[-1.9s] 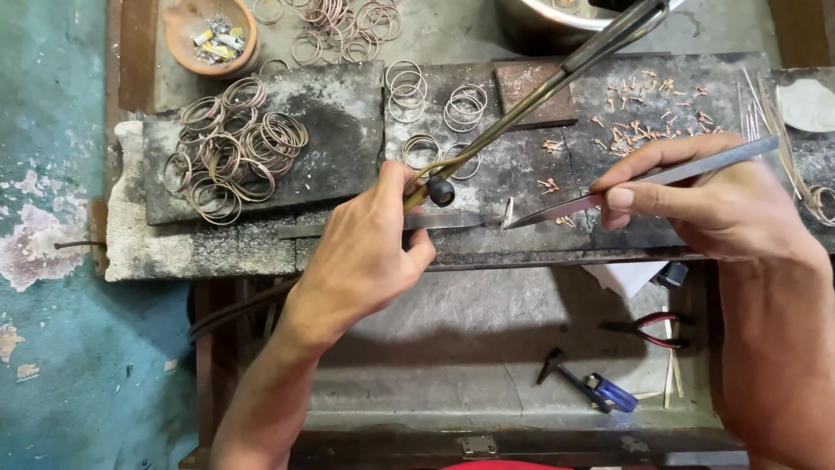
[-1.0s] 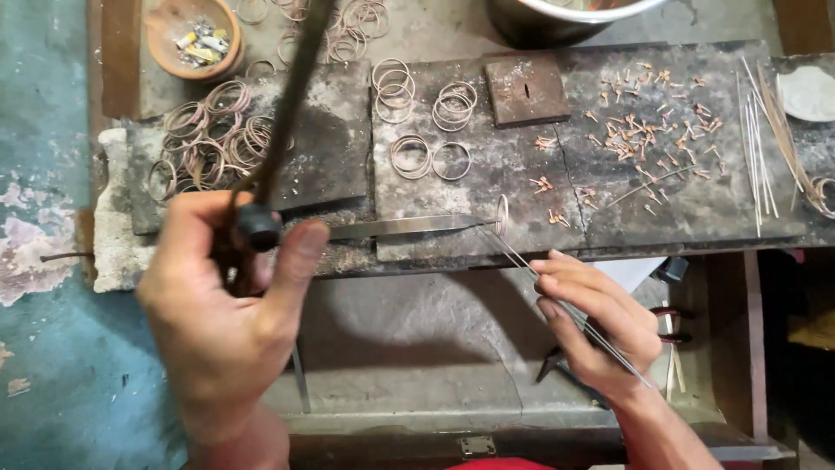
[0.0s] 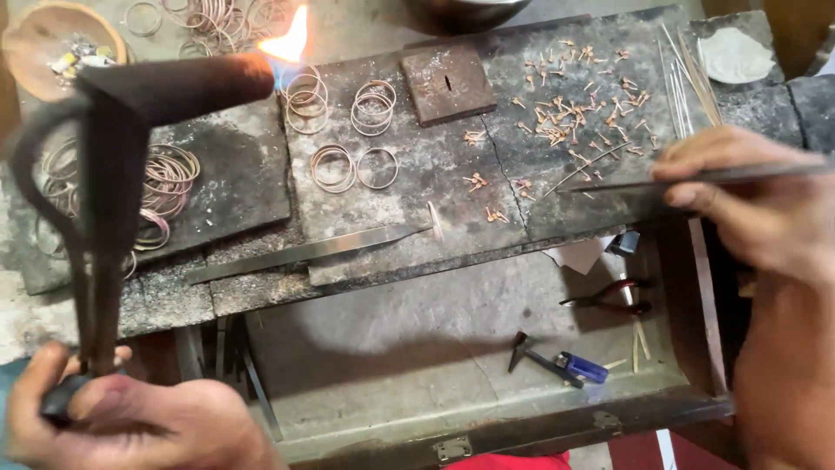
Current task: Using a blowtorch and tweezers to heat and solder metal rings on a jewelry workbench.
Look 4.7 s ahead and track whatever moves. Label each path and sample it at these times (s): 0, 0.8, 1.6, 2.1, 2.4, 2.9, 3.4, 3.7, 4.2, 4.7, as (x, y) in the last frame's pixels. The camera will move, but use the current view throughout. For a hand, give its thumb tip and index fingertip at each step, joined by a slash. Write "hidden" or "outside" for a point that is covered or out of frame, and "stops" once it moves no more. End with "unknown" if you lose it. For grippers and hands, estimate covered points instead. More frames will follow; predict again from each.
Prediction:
brass blowtorch: (104, 222) (222, 275) (193, 283) (206, 273) (207, 281) (269, 306) (281, 302) (287, 311) (290, 319) (291, 322)
steel tweezers: (705, 178) (639, 239) (696, 228) (706, 153) (674, 149) (585, 263) (580, 270) (573, 265) (566, 265) (566, 266)
thin solder wire: (583, 167) (583, 167) (583, 167) (583, 167) (556, 175) hidden hidden hidden hidden hidden
left hand: (79, 399)/(46, 355) (50, 403)/(9, 344) (43, 416)/outside (59, 407)/(10, 356) (47, 417)/outside (110, 410)/(47, 344) (120, 407)/(52, 346) (120, 420)/(51, 363) (118, 431)/(35, 372) (119, 431)/(33, 376)
right hand: (669, 196)/(666, 173) (612, 251)/(615, 233) (640, 246)/(636, 212) (643, 194)/(620, 162) (657, 180)/(627, 165) (544, 252)/(541, 238) (540, 253)/(543, 248) (553, 271)/(562, 253) (546, 273)/(558, 253) (545, 273)/(557, 254)

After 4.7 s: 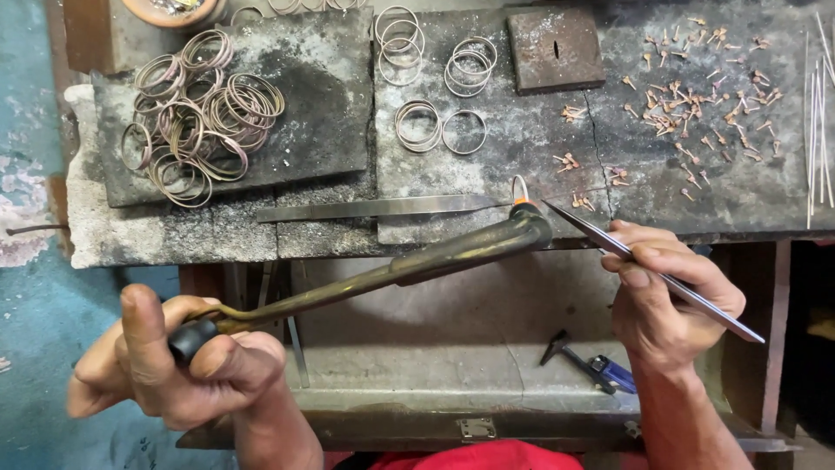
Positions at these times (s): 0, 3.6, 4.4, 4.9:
brass blowtorch: (368, 281) (304, 226) (318, 230) (313, 234)
steel tweezers: (652, 272) (731, 288) (649, 308) (633, 290)
left hand: (206, 358)/(132, 290) (173, 351)/(173, 320) (182, 329)/(122, 281) (182, 336)/(112, 274)
right hand: (626, 275)/(644, 258) (676, 257)/(691, 251) (622, 289)/(625, 287) (600, 281)/(603, 279)

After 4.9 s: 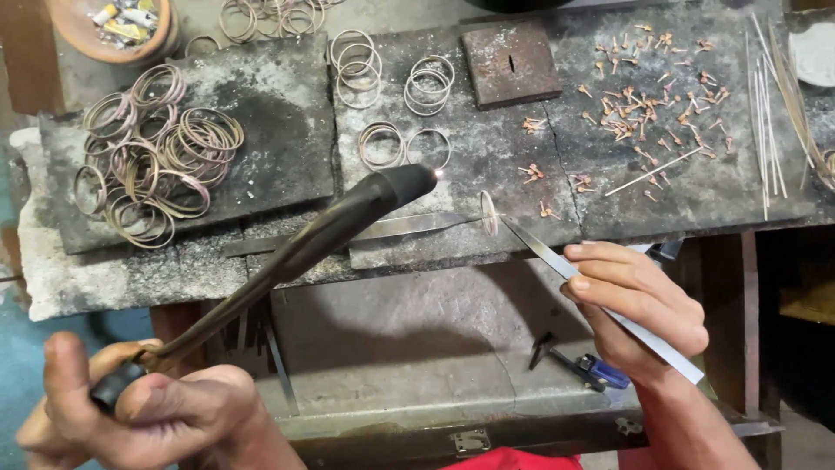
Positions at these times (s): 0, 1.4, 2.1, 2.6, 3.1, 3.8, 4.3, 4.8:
brass blowtorch: (274, 272) (310, 289) (328, 293) (336, 294) (337, 297) (340, 311) (334, 312) (334, 316)
steel tweezers: (603, 298) (625, 282) (621, 287) (624, 285) (621, 283) stops
left hand: (133, 399)/(55, 337) (154, 398)/(81, 336) (141, 386)/(86, 307) (165, 379)/(111, 305) (165, 382)/(111, 308) (151, 395)/(84, 325) (151, 397)/(72, 332) (145, 407)/(71, 333)
right hand: (571, 291)/(573, 288) (592, 262)/(607, 254) (594, 275)/(603, 259) (596, 270)/(606, 260) (598, 276)/(609, 265) (593, 277)/(602, 264) stops

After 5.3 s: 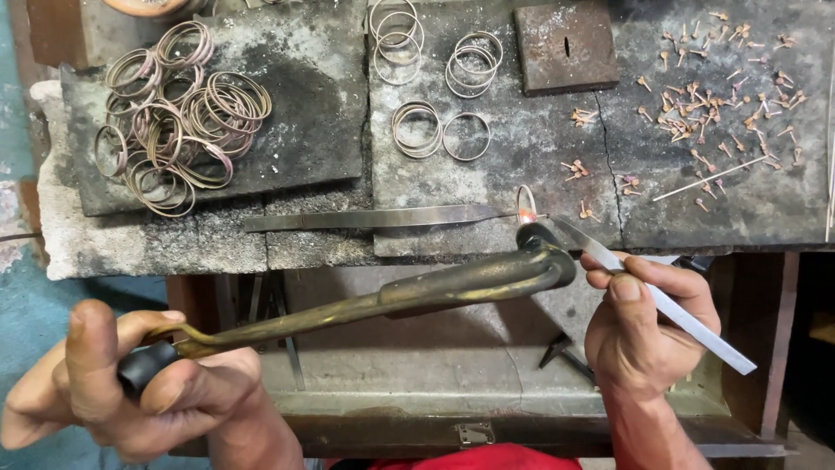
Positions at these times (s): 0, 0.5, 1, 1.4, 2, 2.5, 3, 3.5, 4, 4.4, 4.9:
brass blowtorch: (356, 308) (356, 308) (362, 310) (362, 313) (362, 315) (364, 318) (364, 317) (366, 318) (353, 306) (309, 277) (293, 251)
left hand: (156, 390)/(83, 308) (156, 392)/(92, 304) (163, 391)/(115, 301) (160, 395)/(94, 308) (163, 399)/(94, 310) (172, 398)/(138, 302) (175, 402)/(189, 322) (171, 402)/(176, 317) (169, 408)/(150, 338) (131, 399)/(20, 333) (141, 352)/(22, 314)
right hand: (628, 281)/(638, 268) (630, 282)/(641, 268) (628, 280)/(637, 267) (627, 280)/(637, 267) (626, 280)/(637, 269) (625, 281)/(637, 268) (625, 281)/(637, 268) (624, 280)/(637, 268) (623, 280)/(637, 268) (623, 280)/(636, 268) (660, 276)/(660, 256)

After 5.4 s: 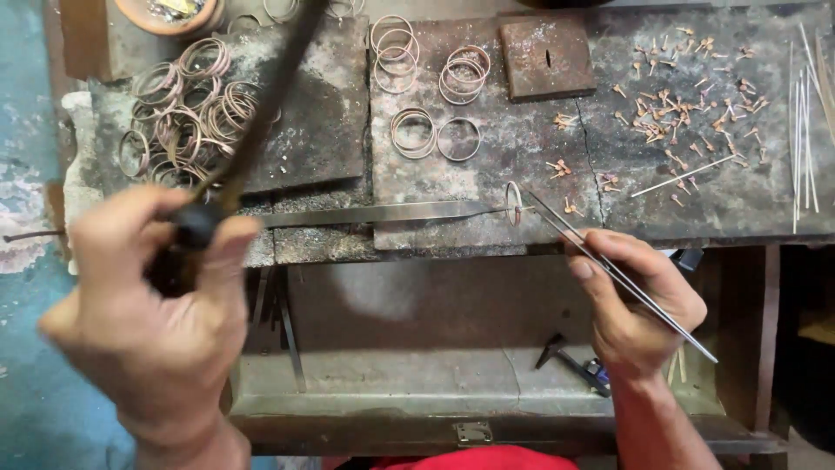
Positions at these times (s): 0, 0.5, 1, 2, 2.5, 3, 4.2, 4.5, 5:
brass blowtorch: (254, 131) (508, 93) (502, 93) (505, 100) (512, 100) (463, 108) (220, 36) outside outside
steel tweezers: (624, 278) (653, 300) (584, 327) (633, 260) (635, 256) (754, 288) (755, 271) (758, 275) (762, 281)
flat steel clamping tweezers: (376, 213) (399, 215) (397, 215) (397, 216) (397, 215) (386, 214) stops
metal ring: (513, 202) (543, 208) (518, 208) (518, 210) (515, 206) stops
left hand: (254, 226)/(174, 201) (416, 225)/(401, 189) (418, 222)/(402, 190) (415, 222)/(403, 199) (417, 224)/(403, 196) (427, 218)/(380, 206) (238, 172)/(172, 137) (237, 171)/(165, 135) (240, 167)/(182, 137)
right hand: (576, 259)/(597, 244) (611, 258)/(629, 261) (557, 288)/(570, 284) (596, 238)/(592, 234) (597, 234)/(591, 230) (735, 255)/(735, 240) (744, 247)/(740, 234) stops

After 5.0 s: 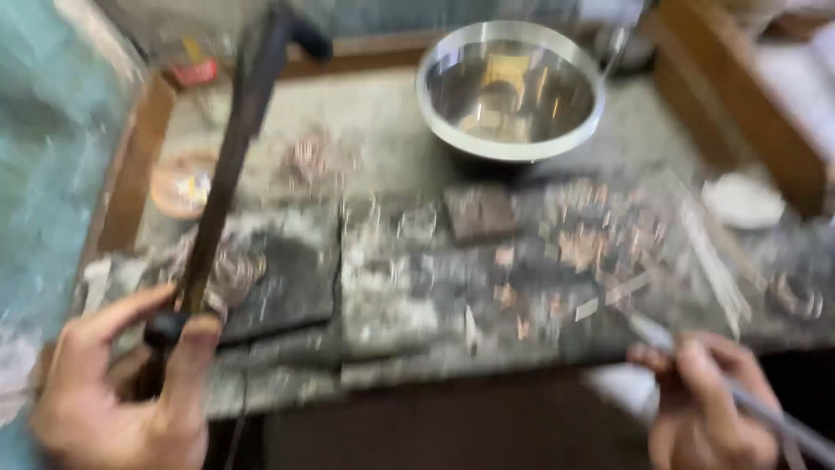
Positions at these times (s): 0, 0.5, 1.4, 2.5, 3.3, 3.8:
brass blowtorch: (224, 183) (213, 191) (287, 304) (318, 403) (314, 411) (315, 417)
steel tweezers: (731, 389) (713, 377) (708, 384) (613, 391) stops
left hand: (206, 311)/(163, 290) (200, 320)/(155, 291) (206, 417)/(182, 375) outside/(96, 396) outside/(79, 407) outside/(78, 408)
right hand: (694, 350)/(692, 342) (688, 348)/(684, 338) (679, 353)/(672, 350) (581, 385)/(588, 367) stops

